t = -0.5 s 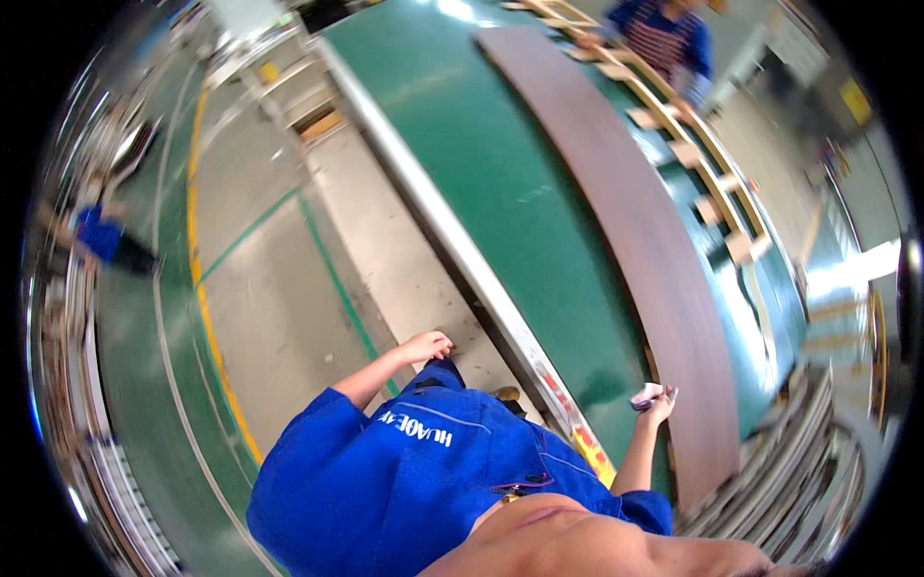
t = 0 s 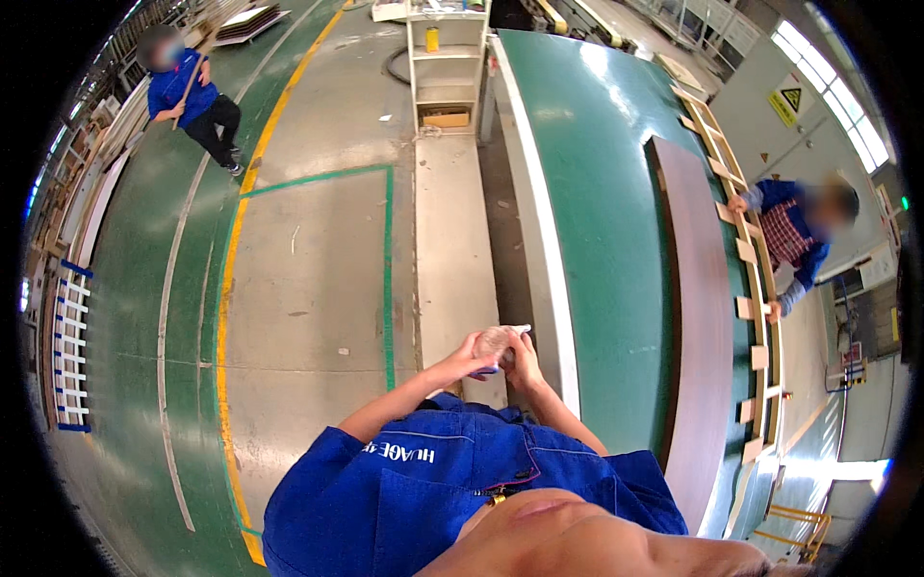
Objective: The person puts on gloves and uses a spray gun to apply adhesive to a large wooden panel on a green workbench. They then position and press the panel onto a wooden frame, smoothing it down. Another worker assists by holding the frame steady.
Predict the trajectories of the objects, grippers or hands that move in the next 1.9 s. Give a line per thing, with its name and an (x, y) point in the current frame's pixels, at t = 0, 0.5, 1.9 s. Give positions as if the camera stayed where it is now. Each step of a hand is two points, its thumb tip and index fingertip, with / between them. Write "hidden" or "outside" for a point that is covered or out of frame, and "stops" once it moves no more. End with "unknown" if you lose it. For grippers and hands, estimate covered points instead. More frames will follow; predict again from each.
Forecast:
crumpled white and purple cloth bundle: (497, 345) (461, 173) hidden
left hand: (491, 349)/(489, 336) (457, 173)/(456, 173) (528, 92)/(531, 94)
right hand: (514, 334)/(510, 331) (554, 244)/(549, 244) (494, 180)/(493, 181)

